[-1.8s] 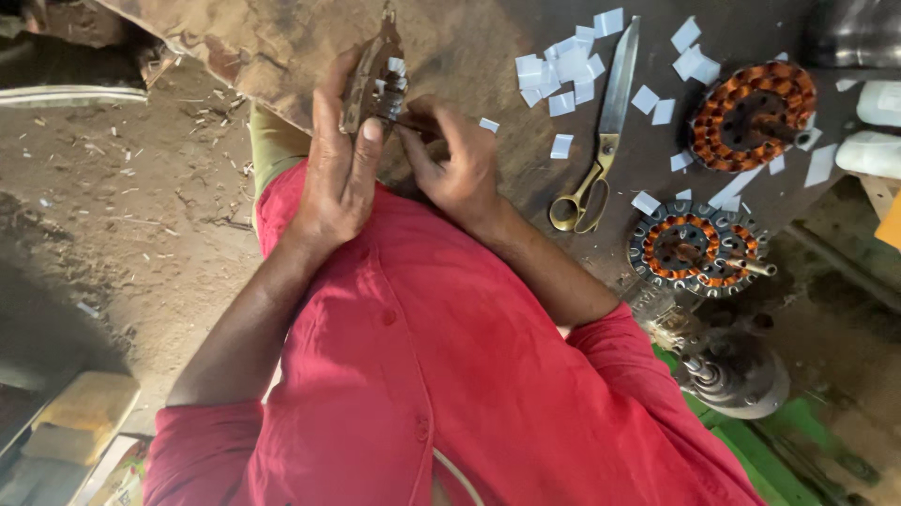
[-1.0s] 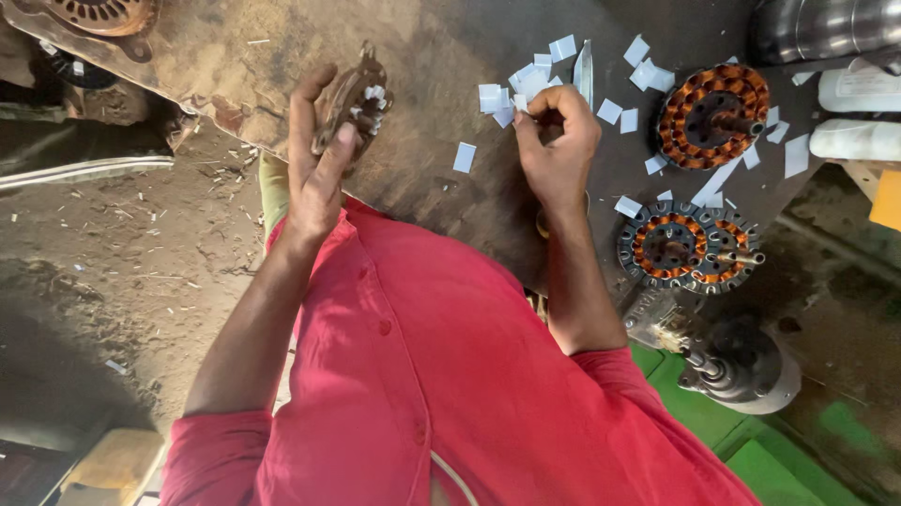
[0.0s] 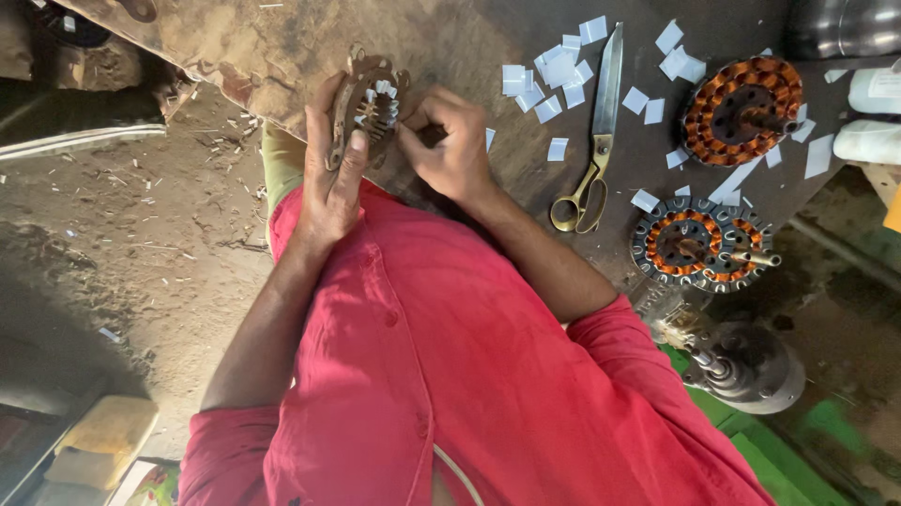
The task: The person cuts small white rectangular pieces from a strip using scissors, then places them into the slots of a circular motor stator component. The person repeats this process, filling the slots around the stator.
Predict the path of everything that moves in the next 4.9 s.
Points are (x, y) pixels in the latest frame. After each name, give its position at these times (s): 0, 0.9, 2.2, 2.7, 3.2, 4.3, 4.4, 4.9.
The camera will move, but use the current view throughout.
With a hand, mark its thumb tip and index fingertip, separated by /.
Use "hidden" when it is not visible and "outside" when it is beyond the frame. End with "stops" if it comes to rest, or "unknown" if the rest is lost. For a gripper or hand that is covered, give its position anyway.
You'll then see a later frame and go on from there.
rusty round motor stator: (369, 108) (368, 116) (368, 80) (367, 74) (362, 77) (379, 75) (386, 71) (374, 93)
small white paper piece: (514, 80) (514, 80) (485, 89) (389, 109) (386, 104) hidden hidden hidden
small white paper piece: (529, 97) (529, 97) (529, 97) (529, 97) (529, 97) (529, 97) (529, 97) (505, 103)
left hand: (360, 136)/(337, 77) (366, 149)/(339, 89) (337, 88)/(339, 39) (344, 86)/(339, 39) (339, 84)/(329, 47) (369, 89)/(360, 39) (376, 90)/(362, 37) (349, 99)/(353, 54)
right hand: (401, 129)/(412, 129) (395, 146)/(401, 115) (495, 93)/(499, 79) (401, 119)/(405, 115) (391, 108)/(398, 103) (465, 114)/(458, 83) (526, 76)/(525, 64) (500, 101)/(506, 91)

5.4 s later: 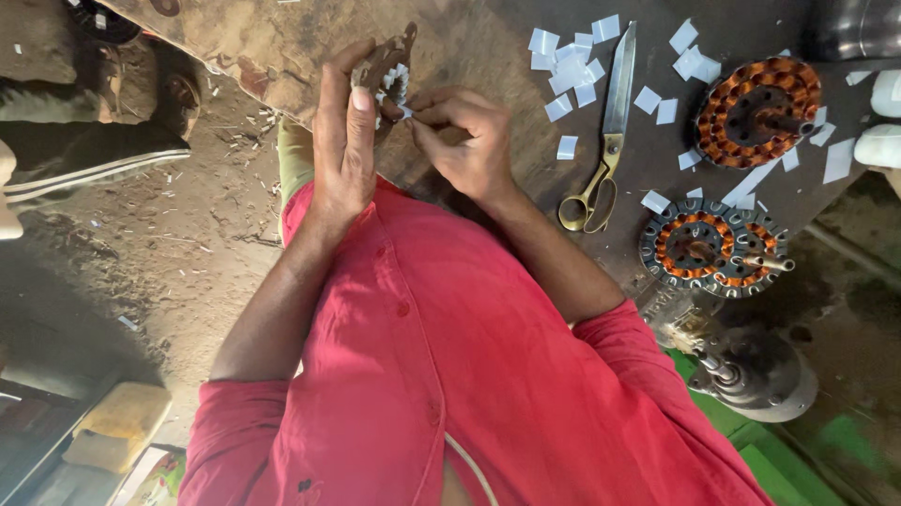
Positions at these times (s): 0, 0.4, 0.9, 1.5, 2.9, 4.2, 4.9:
rusty round motor stator: (384, 82) (375, 84) (373, 82) (373, 86) (381, 82) (442, 129) (445, 132)
left hand: (360, 94)/(366, 46) (344, 92)/(353, 52) (346, 94)/(351, 51) (345, 93)/(350, 50) (359, 83)/(365, 38) (416, 155)/(412, 84) (425, 151)/(431, 78)
right hand: (416, 122)/(420, 118) (414, 113)/(423, 113) (403, 108)/(413, 110) (402, 122)/(405, 106) (417, 153)/(444, 66) (447, 129)/(460, 94) (444, 135)/(459, 95)

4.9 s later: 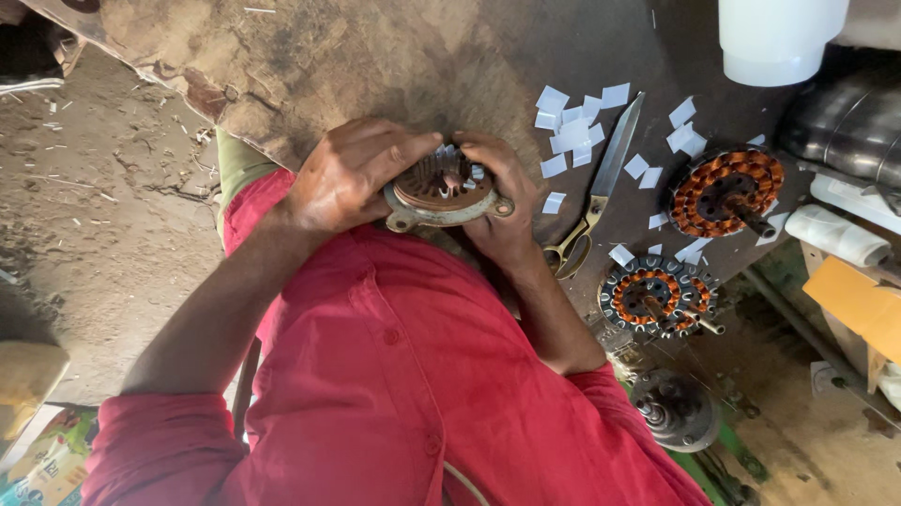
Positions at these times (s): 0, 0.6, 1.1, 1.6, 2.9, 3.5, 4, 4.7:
rusty round motor stator: (443, 183) (444, 176) (436, 167) (460, 134) (384, 126) (386, 131) (392, 133) (408, 130)
small white paper piece: hidden hidden hidden (592, 146) (399, 144) (398, 148) hidden hidden
small white paper piece: (553, 166) (553, 166) (553, 166) (553, 166) (553, 166) (553, 166) (553, 166) (497, 162)
left hand: (415, 193)/(439, 132) (438, 191)/(448, 115) (432, 190)/(444, 111) (488, 167)/(470, 115) (361, 161)/(354, 86) (361, 158)/(356, 88) (364, 161)/(359, 98) (386, 163)/(378, 93)
right hand: (440, 182)/(464, 148) (448, 171)/(468, 139) (442, 171)/(465, 129) (571, 147)/(593, 123) (408, 157)/(415, 153) (404, 163)/(417, 153) (407, 155)/(421, 138) (533, 167)/(533, 150)

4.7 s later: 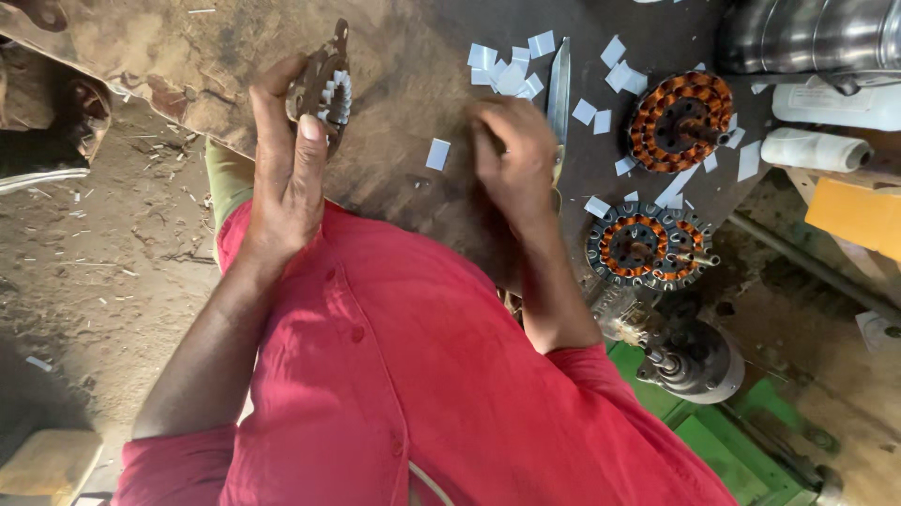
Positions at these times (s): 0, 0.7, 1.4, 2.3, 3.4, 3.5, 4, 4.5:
rusty round motor stator: (327, 91) (317, 106) (310, 113) (304, 111) (316, 107) (319, 109) (319, 114) (311, 116)
small white paper piece: (436, 125) (363, 131) (345, 132) hidden hidden hidden hidden hidden
small white paper piece: (518, 105) (518, 105) (518, 105) (518, 105) (439, 127) (383, 143) (349, 150) (341, 144)
left hand: (307, 120)/(295, 66) (302, 110)/(285, 60) (303, 130)/(281, 77) (296, 129)/(276, 83) (308, 124)/(285, 74) (312, 125)/(288, 74) (313, 134)/(288, 84) (307, 142)/(282, 90)
right hand: (470, 125)/(464, 106) (379, 149)/(375, 131) (355, 139)/(362, 138) (346, 154)/(346, 129) (452, 129)/(457, 115) (398, 155)/(398, 138) (356, 158)/(361, 153) (350, 153)/(352, 148)

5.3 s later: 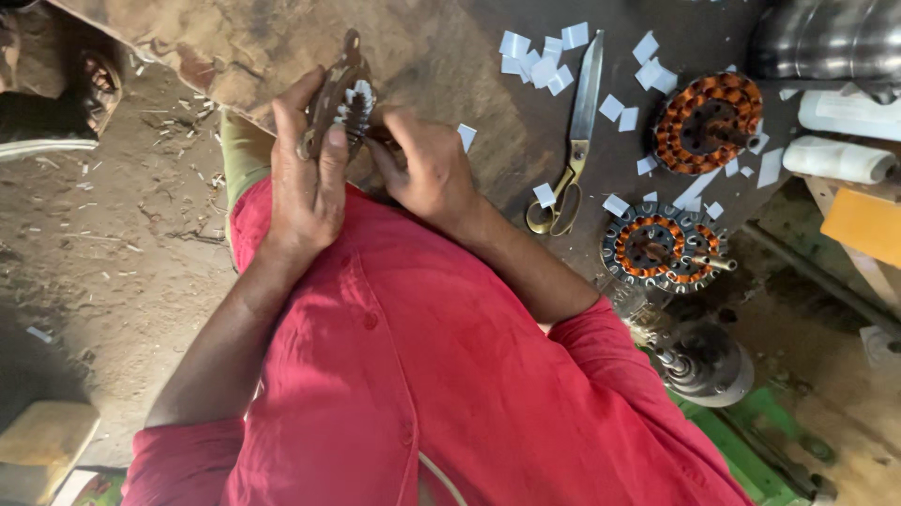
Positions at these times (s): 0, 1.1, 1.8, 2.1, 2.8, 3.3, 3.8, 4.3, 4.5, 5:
rusty round motor stator: (343, 101) (368, 100) (366, 98) (360, 98) (356, 97) (348, 103) (348, 105) (373, 99) (362, 98) (355, 89)
small white paper piece: hidden (544, 128) (398, 130) (384, 126) (383, 121) hidden hidden hidden hidden hidden
small white paper piece: hidden hidden (543, 133) (543, 133) (543, 133) (543, 133) (543, 133) (541, 136) (527, 127) (384, 122)
left hand: (336, 128)/(313, 81) (370, 136)/(352, 74) (340, 102)/(345, 51) (343, 108)/(346, 54) (342, 111)/(340, 58) (336, 116)/(333, 66) (339, 128)/(334, 68) (381, 110)/(368, 61) (380, 110)/(362, 57) (340, 81)/(338, 40)
right hand: (371, 145)/(373, 116) (547, 133)/(552, 123) (402, 151)/(403, 133) (400, 145)/(395, 128) (396, 129)/(401, 129) (391, 142)/(391, 134) (381, 151)/(374, 135) (550, 139)/(561, 125) (531, 126)/(538, 107) (397, 134)/(400, 124)

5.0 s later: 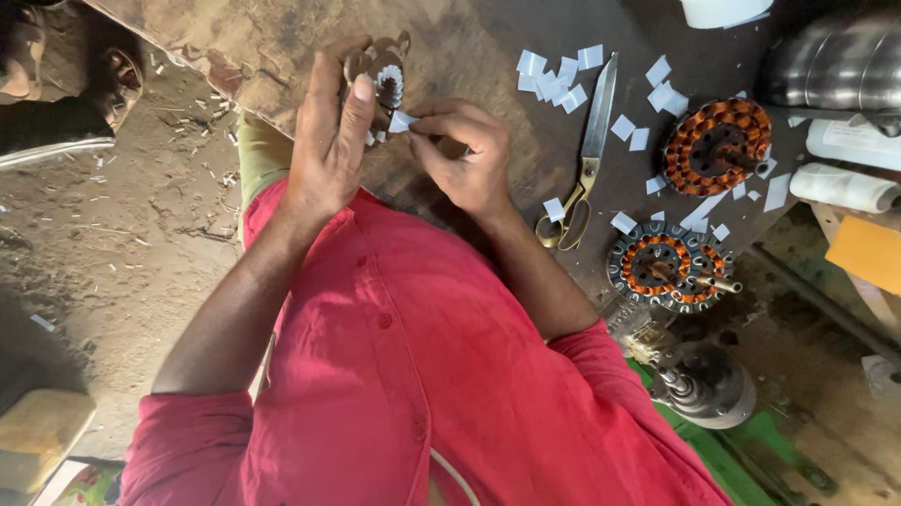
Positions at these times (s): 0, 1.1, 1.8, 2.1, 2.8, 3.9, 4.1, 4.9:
small white paper piece: hidden hidden (540, 84) (540, 88) (393, 130) hidden hidden hidden
left hand: (363, 79)/(363, 40) (361, 72)/(357, 42) (377, 89)/(365, 55) (376, 94)/(364, 60) (370, 95)/(357, 59) (359, 88)/(346, 56) (354, 93)/(344, 60) (363, 89)/(357, 57)
right hand: (415, 134)/(418, 124) (406, 126)/(406, 115) (551, 83)/(558, 73) (543, 97)/(553, 92) (406, 140)/(408, 136) (397, 128)/(406, 111) (392, 126)/(403, 100) (526, 77)/(530, 68)

